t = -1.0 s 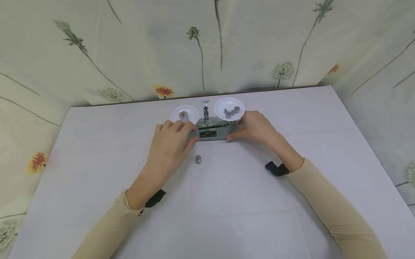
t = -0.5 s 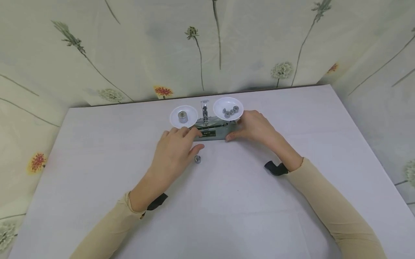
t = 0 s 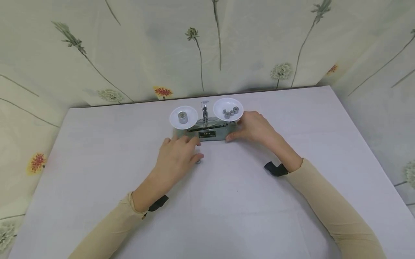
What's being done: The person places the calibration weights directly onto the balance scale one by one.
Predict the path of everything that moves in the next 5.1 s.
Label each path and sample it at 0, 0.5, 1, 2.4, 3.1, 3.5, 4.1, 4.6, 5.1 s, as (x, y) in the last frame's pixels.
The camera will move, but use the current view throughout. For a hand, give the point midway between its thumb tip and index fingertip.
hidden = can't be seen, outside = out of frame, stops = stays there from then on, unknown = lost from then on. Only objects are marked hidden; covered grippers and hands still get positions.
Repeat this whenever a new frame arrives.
small silver calibration weight: (197, 161) (198, 160) (198, 160) (202, 148) (193, 134) (185, 127) (175, 118) stops
left hand: (209, 150) (208, 161) (208, 161) (212, 149) (203, 136) (196, 129) (185, 120) stops

